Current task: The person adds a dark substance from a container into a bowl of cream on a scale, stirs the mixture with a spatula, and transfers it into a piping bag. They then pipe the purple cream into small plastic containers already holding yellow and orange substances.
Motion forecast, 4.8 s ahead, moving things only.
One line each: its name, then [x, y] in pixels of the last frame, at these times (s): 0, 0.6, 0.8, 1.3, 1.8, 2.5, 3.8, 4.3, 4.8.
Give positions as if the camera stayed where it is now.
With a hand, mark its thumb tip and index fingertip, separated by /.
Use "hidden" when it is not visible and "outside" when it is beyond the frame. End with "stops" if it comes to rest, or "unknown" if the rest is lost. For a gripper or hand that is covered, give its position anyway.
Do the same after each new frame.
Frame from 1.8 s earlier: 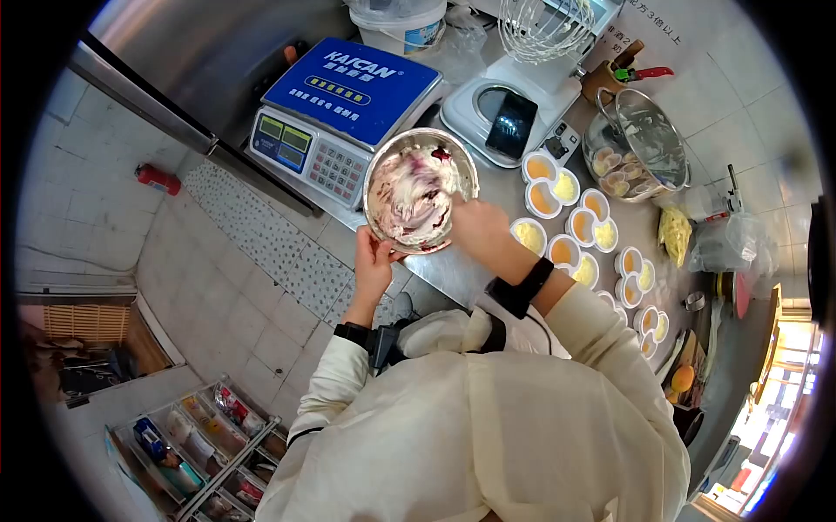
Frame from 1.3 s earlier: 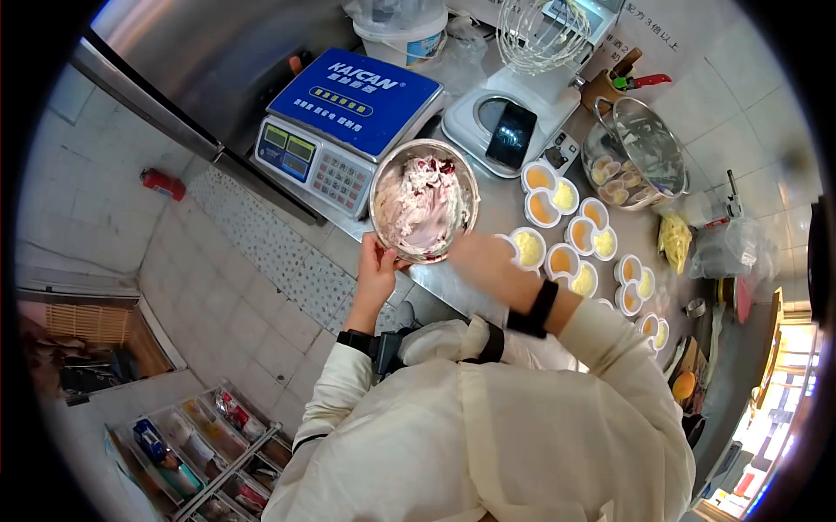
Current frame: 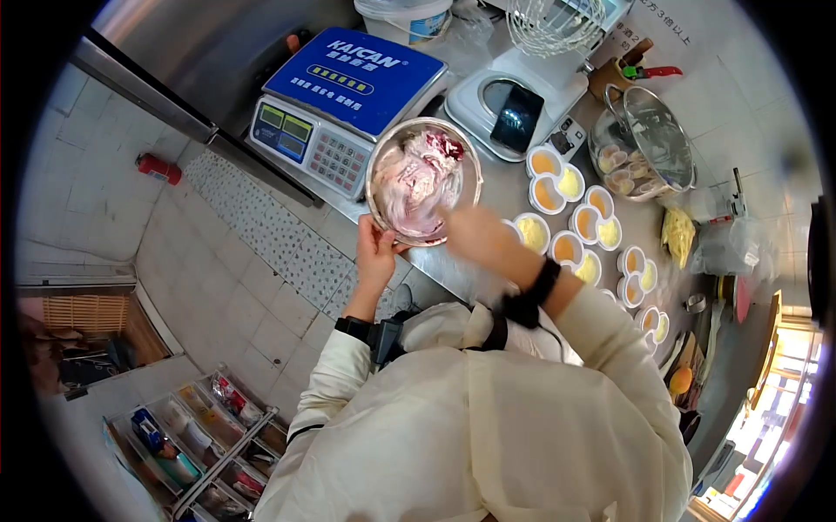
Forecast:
purple spatula: [436, 211] [473, 146] [438, 229] [442, 231] [434, 242] [464, 189] [459, 135] [469, 183] [480, 171]
left hand: [392, 226]/[387, 220] [393, 219]/[391, 211] [388, 223]/[385, 216] [389, 223]/[384, 216] [390, 228]/[386, 219] [394, 228]/[390, 222] [386, 210]/[386, 199] [387, 223]/[384, 214] [383, 224]/[378, 216]
right hand: [458, 232]/[456, 221] [506, 157]/[487, 141] [474, 235]/[448, 217] [464, 253]/[464, 239] [462, 247]/[463, 239] [464, 204]/[460, 183] [485, 146]/[466, 131] [483, 209]/[475, 196] [523, 188]/[504, 171]

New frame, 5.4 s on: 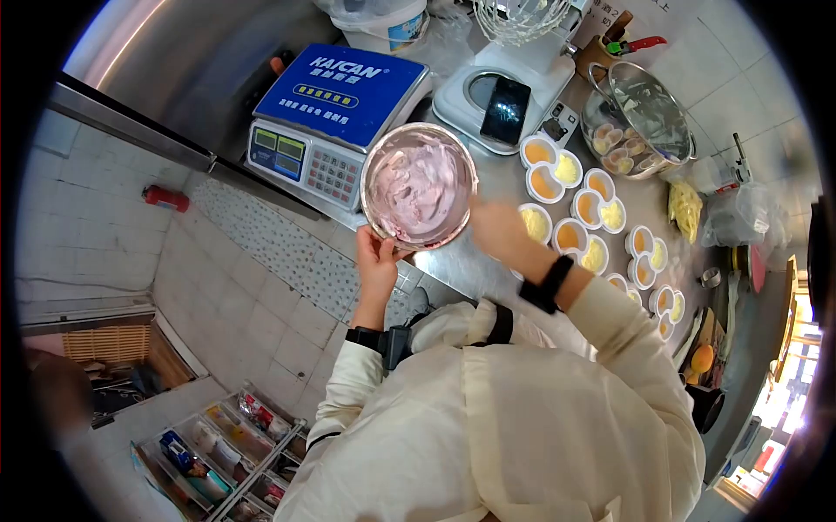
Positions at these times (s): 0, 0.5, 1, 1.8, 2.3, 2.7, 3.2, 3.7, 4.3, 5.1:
steel mixing bowl of cream: [419, 187] [421, 188] [420, 186] [422, 187] [427, 183] [419, 183] [428, 173] [358, 149] [327, 186] [316, 156]
purple spatula: [460, 197] [464, 199] [459, 199] [455, 211] [466, 204] [461, 227] [466, 213] [524, 187] [489, 176] [472, 211]
left hand: [388, 235]/[383, 225] [392, 240]/[385, 232] [396, 236]/[389, 230] [393, 237]/[387, 228] [395, 231]/[390, 225] [393, 232]/[386, 225] [389, 216]/[383, 211] [303, 234]/[302, 224] [270, 272]/[273, 266] [252, 238]/[260, 233]
right hand: [478, 208]/[473, 193] [476, 219]/[465, 199] [458, 231]/[455, 219] [468, 231]/[470, 226] [482, 222]/[474, 199] [493, 238]/[483, 227] [510, 237]/[489, 218] [609, 220]/[587, 201] [569, 180]/[559, 170] [554, 247]/[540, 234]

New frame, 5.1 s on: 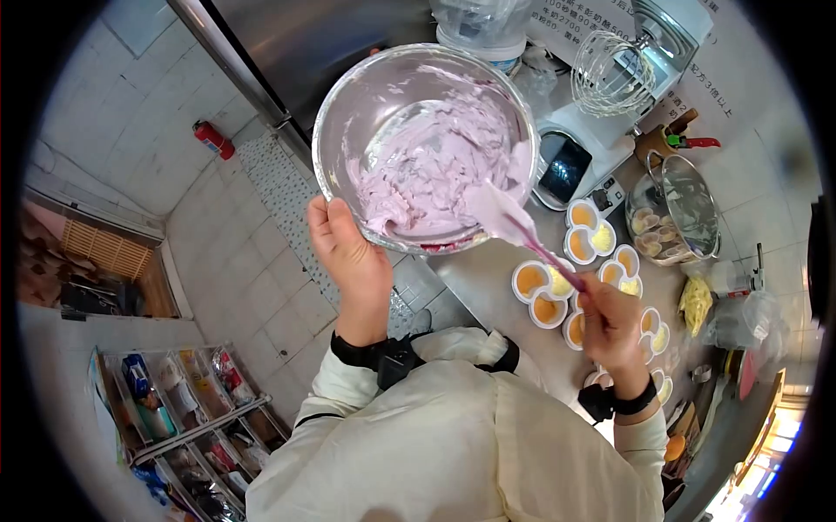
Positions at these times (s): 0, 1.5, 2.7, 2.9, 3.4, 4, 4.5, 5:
steel mixing bowl of cream: [425, 149] [502, 190] [485, 172] [491, 178] [492, 167] [490, 165] [501, 170] [493, 159]
purple spatula: [530, 243] [552, 131] [476, 258] [546, 216] [536, 177] [566, 181] [503, 242] [523, 220]
left hand: [339, 195]/[347, 193] [447, 196]/[438, 206] [424, 224]/[415, 229] [429, 224]/[425, 231] [416, 212]/[412, 221] [410, 220]/[401, 224] [435, 211]/[428, 217] [423, 203]/[415, 211]
right hand: [587, 292]/[581, 277] [619, 145]/[586, 120] [547, 255]/[536, 243] [555, 258]/[546, 231] [553, 247]/[547, 196] [599, 214]/[593, 195] [535, 297]/[537, 260] [547, 274]/[557, 253]

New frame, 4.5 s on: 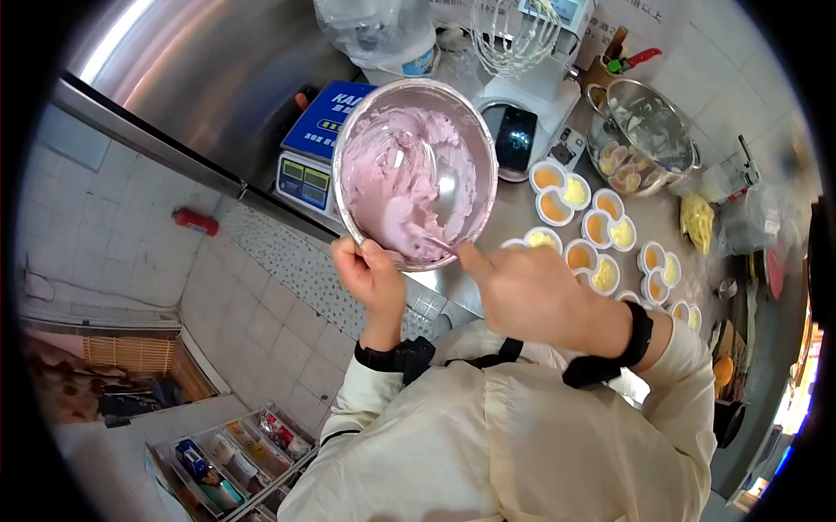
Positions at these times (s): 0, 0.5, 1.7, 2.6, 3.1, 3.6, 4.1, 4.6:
steel mixing bowl of cream: [415, 175] [404, 168] [429, 176] [405, 178] [408, 192] [461, 205] [404, 161] [361, 162]
purple spatula: [440, 243] [453, 215] [463, 213] [485, 211] [463, 242] [440, 126] [496, 206] [557, 196]
left hand: [365, 238]/[365, 245] [350, 236]/[351, 244] [382, 238]/[377, 245] [350, 229]/[348, 240] [343, 234]/[348, 236] [381, 194]/[375, 210] [318, 205]/[327, 219] [279, 216]/[287, 224]
right hand: [492, 284]/[480, 249] [498, 257]/[500, 234] [508, 242]/[501, 220] [533, 241]/[514, 222] [529, 255]/[505, 241] [504, 99]/[483, 92] [590, 233]/[556, 216] [635, 237]/[610, 207]

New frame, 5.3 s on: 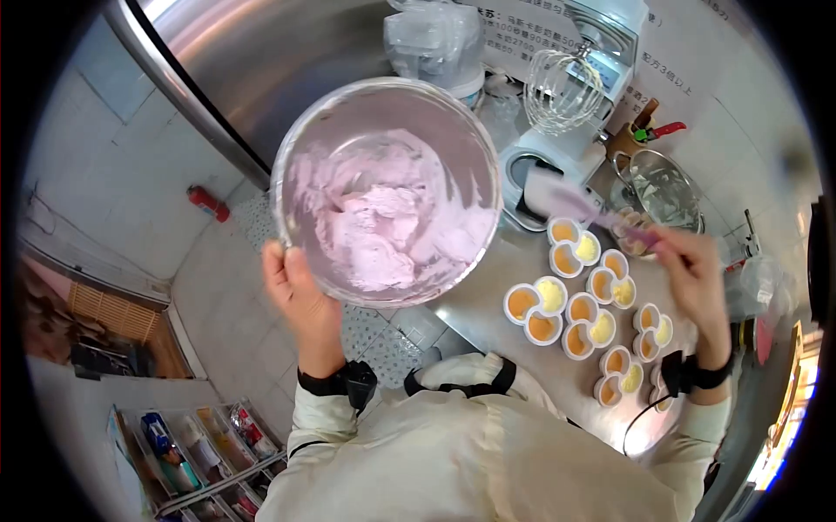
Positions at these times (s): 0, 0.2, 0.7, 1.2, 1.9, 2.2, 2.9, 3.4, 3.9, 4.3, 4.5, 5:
steel mixing bowl of cream: [387, 192] [440, 204] [450, 232] [406, 175] [471, 214] [488, 223] [470, 222] [446, 222] [458, 236] [470, 258] [471, 244] [471, 244]
purple spatula: [604, 222] [490, 175] [529, 137] [512, 261] [474, 209] [482, 230] [527, 260] [524, 257] [482, 284] [497, 297] [509, 275] [509, 275]
left hand: [290, 243]/[298, 259] [337, 210]/[341, 224] [367, 224]/[359, 245] [334, 235]/[335, 249] [366, 272]/[363, 278] [396, 277]/[382, 279] [395, 247]/[395, 262] [375, 239]/[378, 248] [406, 240]/[407, 251] [423, 263]/[427, 266] [423, 263]/[426, 267] [408, 297]/[415, 290]
right hand: [654, 244]/[649, 227] [633, 180]/[603, 164] [621, 129]/[594, 115] [585, 281]/[574, 276] [596, 221]/[571, 197] [591, 238]/[581, 221] [574, 277]/[563, 262] [565, 295]/[555, 276] [511, 324]/[506, 300] [531, 343]/[535, 331] [621, 396]/[624, 394] [646, 462]/[666, 459]

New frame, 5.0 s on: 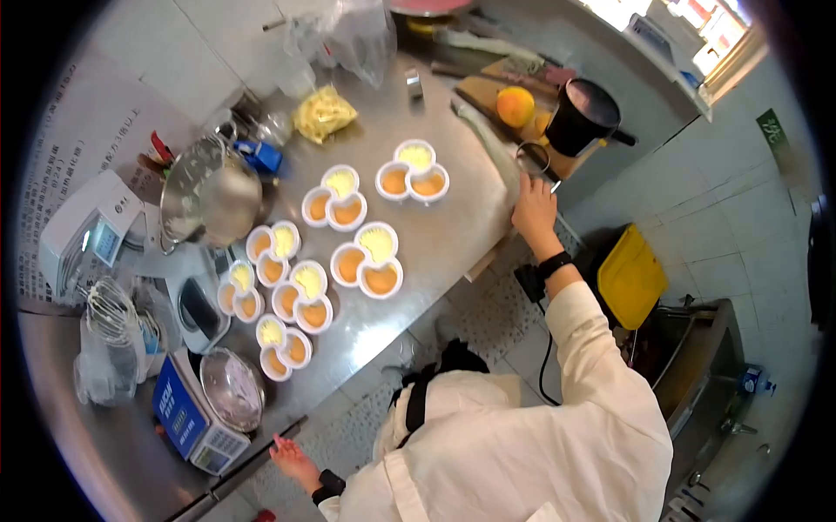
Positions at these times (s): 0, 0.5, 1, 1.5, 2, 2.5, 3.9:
clear plastic piping bag: [494, 150] [479, 197] [241, 476] [409, 521] outside [324, 508] [295, 442]
left hand: [269, 447]/[270, 435] [362, 381]/[311, 348] [375, 504]/[255, 486] [475, 497]/outside outside outside [288, 431]/[278, 422]
right hand: [521, 202]/[526, 173] [485, 238]/[489, 216] [416, 508]/[313, 506] [451, 472]/[421, 512] outside [285, 467]/[307, 475] [246, 366]/[241, 362]

